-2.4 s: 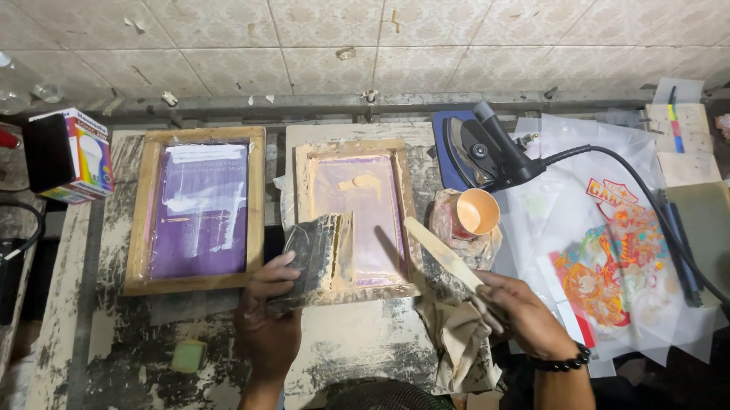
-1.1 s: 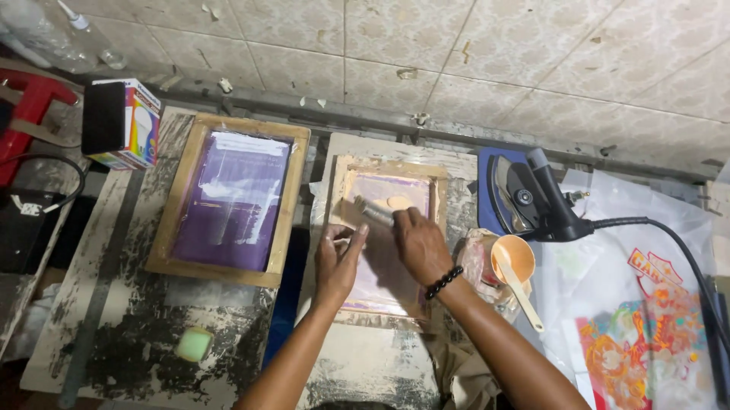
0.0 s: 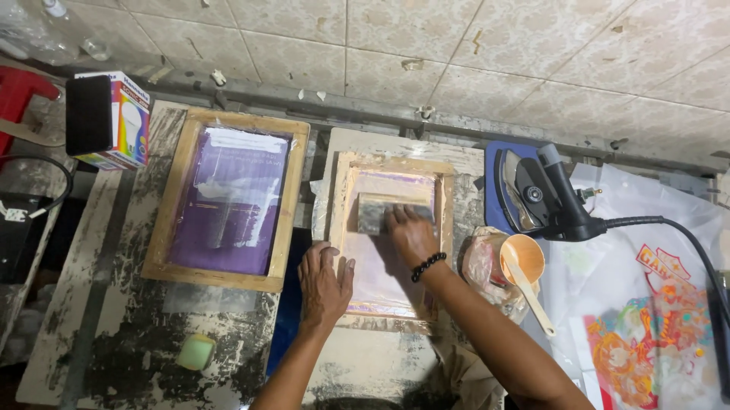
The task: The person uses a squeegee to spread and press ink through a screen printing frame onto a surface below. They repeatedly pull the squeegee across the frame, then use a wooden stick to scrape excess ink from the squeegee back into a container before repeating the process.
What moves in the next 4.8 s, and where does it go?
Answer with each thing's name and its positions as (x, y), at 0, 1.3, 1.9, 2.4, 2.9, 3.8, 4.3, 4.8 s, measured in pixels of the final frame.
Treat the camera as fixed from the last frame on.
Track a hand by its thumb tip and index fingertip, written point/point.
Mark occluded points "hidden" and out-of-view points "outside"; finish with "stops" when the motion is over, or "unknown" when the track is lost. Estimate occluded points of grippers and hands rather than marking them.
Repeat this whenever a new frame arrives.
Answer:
dark ink-stained squeegee: (394, 214) (383, 198) (394, 221) (387, 209) (390, 221) (392, 215) (390, 195) (396, 216)
right hand: (395, 227)/(389, 221) (401, 204)/(398, 207) (401, 240)/(397, 237) (392, 209)/(394, 210) (395, 235)/(395, 239) (396, 222)/(393, 224) (406, 197)/(405, 204) (401, 223)/(396, 226)

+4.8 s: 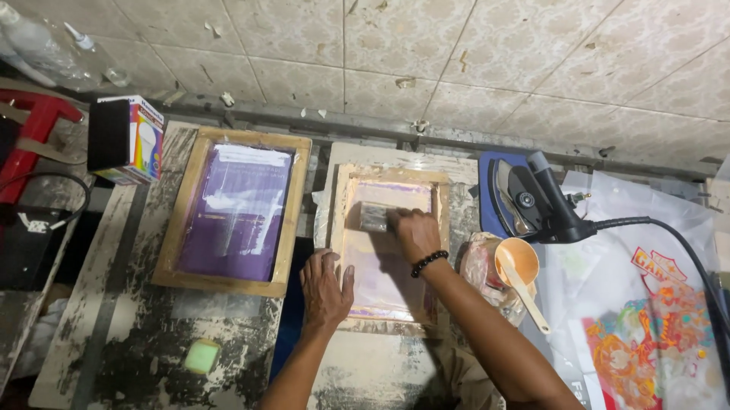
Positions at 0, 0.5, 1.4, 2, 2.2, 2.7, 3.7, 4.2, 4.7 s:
dark ink-stained squeegee: (394, 219) (391, 202) (393, 203) (390, 215) (386, 235) (387, 230) (387, 224) (386, 231) (386, 219)
left hand: (351, 266)/(339, 260) (335, 266)/(339, 264) (345, 264)/(338, 268) (339, 259)/(337, 265) stops
right hand: (398, 225)/(394, 228) (402, 203)/(402, 208) (405, 207)/(404, 214) (405, 219)/(404, 225) (391, 245)/(386, 246) (397, 233)/(397, 237) (398, 225)/(398, 231) (391, 246)/(385, 243) (396, 220)/(396, 224)

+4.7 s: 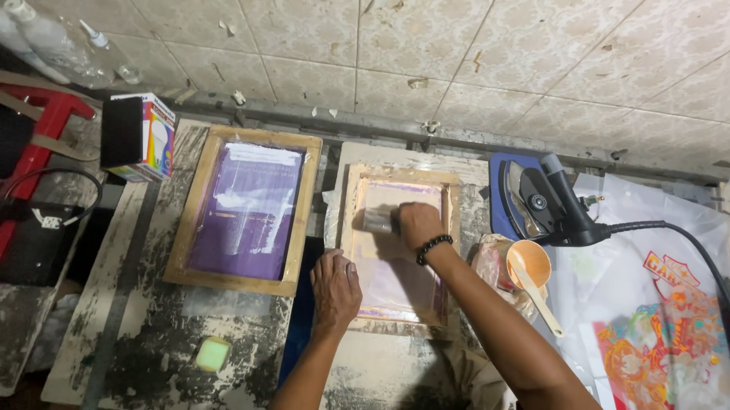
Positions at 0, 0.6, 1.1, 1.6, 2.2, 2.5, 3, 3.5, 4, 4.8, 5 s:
dark ink-stained squeegee: (396, 221) (398, 250) (397, 238) (400, 242) (396, 257) (402, 215) (399, 192) (400, 218) (399, 195) (402, 247) (402, 190)
right hand: (406, 223)/(406, 227) (404, 258)/(403, 265) (408, 241)/(408, 245) (406, 250)/(403, 255) (408, 258)/(407, 264) (413, 224)/(410, 231) (409, 193)/(409, 198) (410, 229)/(407, 232) (408, 195)/(408, 202) (406, 250)/(409, 256) (415, 190)/(414, 198)

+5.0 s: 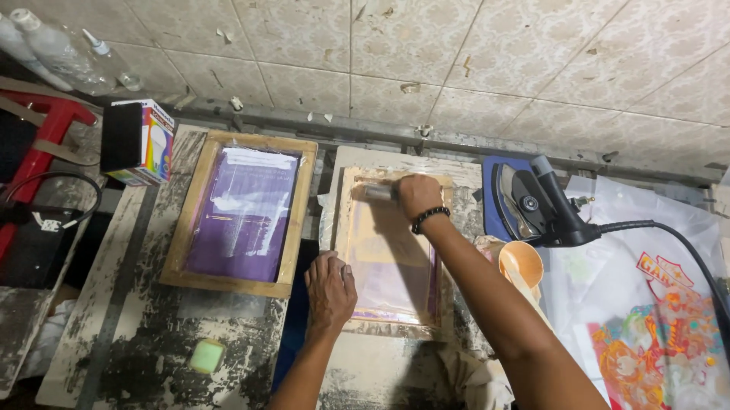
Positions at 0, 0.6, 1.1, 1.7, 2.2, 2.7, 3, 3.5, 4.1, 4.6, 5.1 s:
dark ink-stained squeegee: (396, 192) (384, 271) (396, 237) (386, 251) (393, 228) (391, 198) (389, 263) (393, 246) (395, 224) (394, 220) (391, 198)
right hand: (409, 192)/(408, 201) (408, 270)/(406, 274) (402, 241)/(401, 249) (395, 251)/(396, 255) (398, 238)/(394, 240) (402, 199)/(403, 201) (403, 265)/(403, 268) (396, 260)/(391, 255) (410, 226)/(412, 229) (406, 234)/(404, 235) (402, 202)/(403, 207)

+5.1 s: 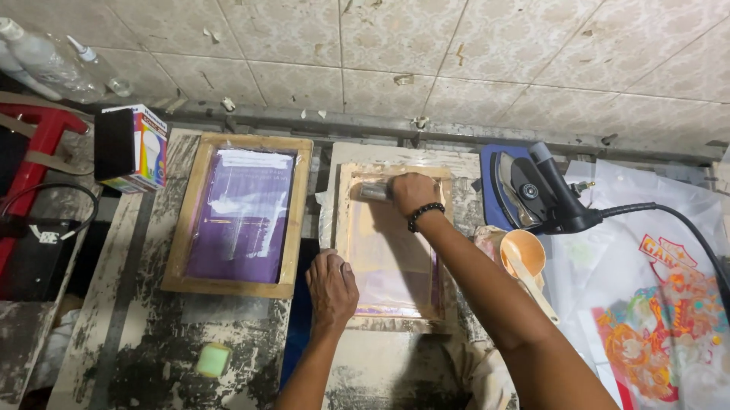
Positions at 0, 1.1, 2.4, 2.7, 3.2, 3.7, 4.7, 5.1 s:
dark ink-stained squeegee: (390, 191) (396, 225) (403, 224) (395, 194) (400, 261) (398, 230) (397, 219) (394, 188)
right hand: (402, 195)/(403, 200) (404, 234)/(404, 239) (407, 227)/(408, 231) (404, 198)/(405, 200) (408, 271)/(411, 264) (406, 236)/(408, 239) (403, 228)/(400, 230) (402, 197)/(404, 203)

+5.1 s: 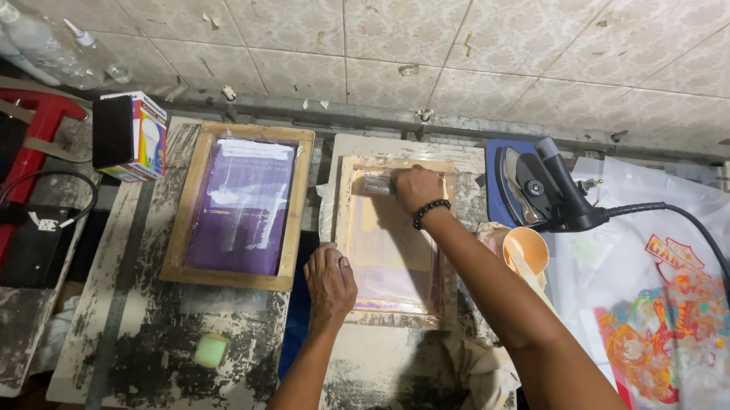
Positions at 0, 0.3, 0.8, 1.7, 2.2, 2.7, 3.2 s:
dark ink-stained squeegee: (396, 184) (381, 220) (412, 255) (542, 306) (595, 310) (514, 282) (415, 196)
wooden printing screen with peach ink: (394, 239) (394, 239) (394, 239) (395, 242) (409, 217) (398, 247) (394, 243)
left hand: (342, 259)/(342, 260) (334, 259)/(341, 265) (362, 298)/(348, 288) (351, 329)/(350, 307) (355, 265)/(352, 247) (357, 331)/(353, 316) (362, 327)/(355, 302)
right hand: (404, 194)/(406, 199) (391, 227)/(395, 229) (421, 274)/(423, 262) (546, 318)/(547, 310) (597, 324)/(604, 302) (518, 291)/(520, 276) (422, 208)/(424, 200)

